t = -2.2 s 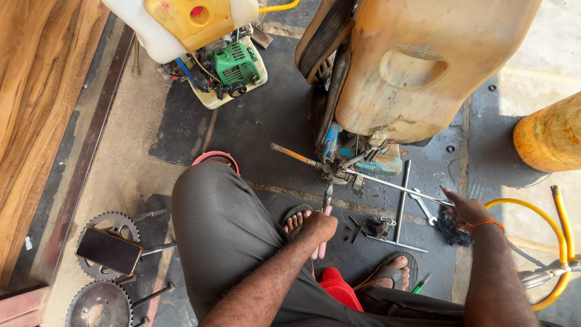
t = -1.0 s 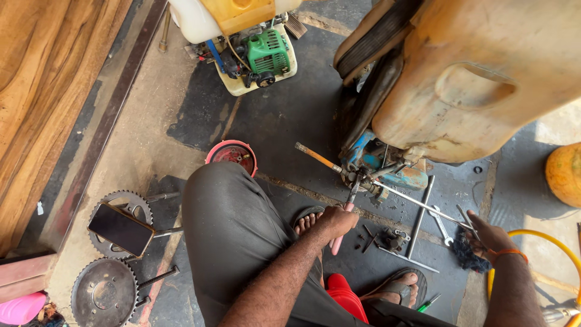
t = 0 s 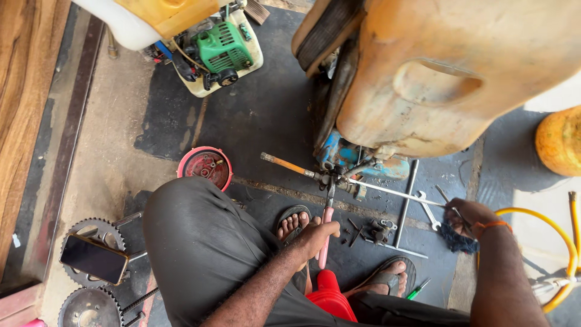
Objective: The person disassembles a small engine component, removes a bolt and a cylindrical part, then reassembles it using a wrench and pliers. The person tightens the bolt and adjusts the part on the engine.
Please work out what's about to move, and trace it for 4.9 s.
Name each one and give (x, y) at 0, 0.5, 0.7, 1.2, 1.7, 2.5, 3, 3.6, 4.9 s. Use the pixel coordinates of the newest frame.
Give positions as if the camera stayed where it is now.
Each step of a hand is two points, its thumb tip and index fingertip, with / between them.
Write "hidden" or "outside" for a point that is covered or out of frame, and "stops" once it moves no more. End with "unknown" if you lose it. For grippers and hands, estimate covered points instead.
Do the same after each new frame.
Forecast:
pink-handled pliers: (327, 221) (350, 234) (356, 239) (355, 241) (353, 236) (352, 237) (357, 239) (350, 237) (356, 259)
long T-handle socket wrench: (404, 195) (436, 202) (447, 205) (448, 202) (440, 200) (434, 201) (435, 200) (432, 204) (428, 222)
metal pump assembly with orange hose: (327, 179) (349, 191) (357, 195) (355, 197) (352, 195) (351, 193) (351, 193) (348, 192) (351, 208)
left hand: (338, 233)/(323, 232) (362, 240)/(360, 243) (369, 245)/(368, 247) (370, 251)/(370, 249) (365, 244)/(362, 240) (362, 243)/(360, 240) (372, 246)/(363, 241) (359, 248)/(356, 240) (371, 261)/(362, 272)
right hand: (439, 200)/(440, 207) (481, 197)/(492, 224) (494, 199)/(505, 225) (502, 205)/(500, 206) (496, 205)/(489, 207) (484, 196)/(489, 210) (486, 192)/(491, 210) (480, 200)/(487, 221) (470, 216)/(491, 236)

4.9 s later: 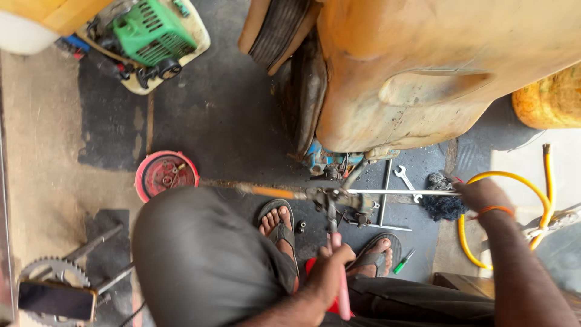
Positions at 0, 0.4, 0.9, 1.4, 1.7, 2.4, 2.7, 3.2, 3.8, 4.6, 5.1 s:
pink-handled pliers: (335, 250) (326, 249) (329, 243) (344, 247) (348, 245) (327, 237) (333, 242) (328, 246) (331, 239) (287, 250) (249, 218)
long T-handle socket wrench: (406, 192) (399, 203) (400, 203) (422, 227) (430, 236) (434, 191) (453, 182) (438, 179) (429, 166) (422, 173) (418, 174)
metal pump assembly with orange hose: (325, 197) (320, 198) (320, 198) (340, 205) (345, 204) (318, 187) (319, 187) (321, 190) (322, 182) stops
left hand: (350, 252)/(343, 260) (342, 264)/(331, 260) (352, 262)/(344, 251) (355, 258)/(347, 250) (356, 254)/(348, 247) (336, 248)/(333, 254) (343, 236)/(337, 244) (331, 228)/(337, 246) (333, 223)/(339, 239) (304, 232)/(302, 246) (287, 179)/(259, 183)
right hand: (446, 182)/(467, 198) (433, 204)/(437, 215) (420, 196)/(441, 210) (446, 225)/(450, 232) (459, 237)/(455, 234) (549, 178)/(519, 176) (552, 180)/(544, 165) (505, 167)/(493, 157) (529, 176)/(516, 147) (490, 167)/(492, 176) (493, 173)/(494, 178)

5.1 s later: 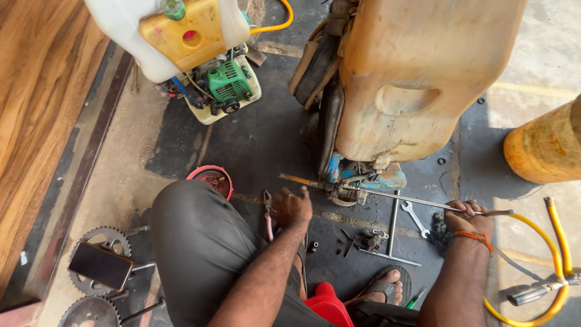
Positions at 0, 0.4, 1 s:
long T-handle socket wrench: (418, 201) (430, 204) (426, 188)
left hand: (303, 185)/(280, 189) (341, 200)/(315, 166) (339, 204)/(334, 195)
right hand: (483, 201)/(483, 202) (497, 203)/(482, 204) (499, 174)/(478, 166)

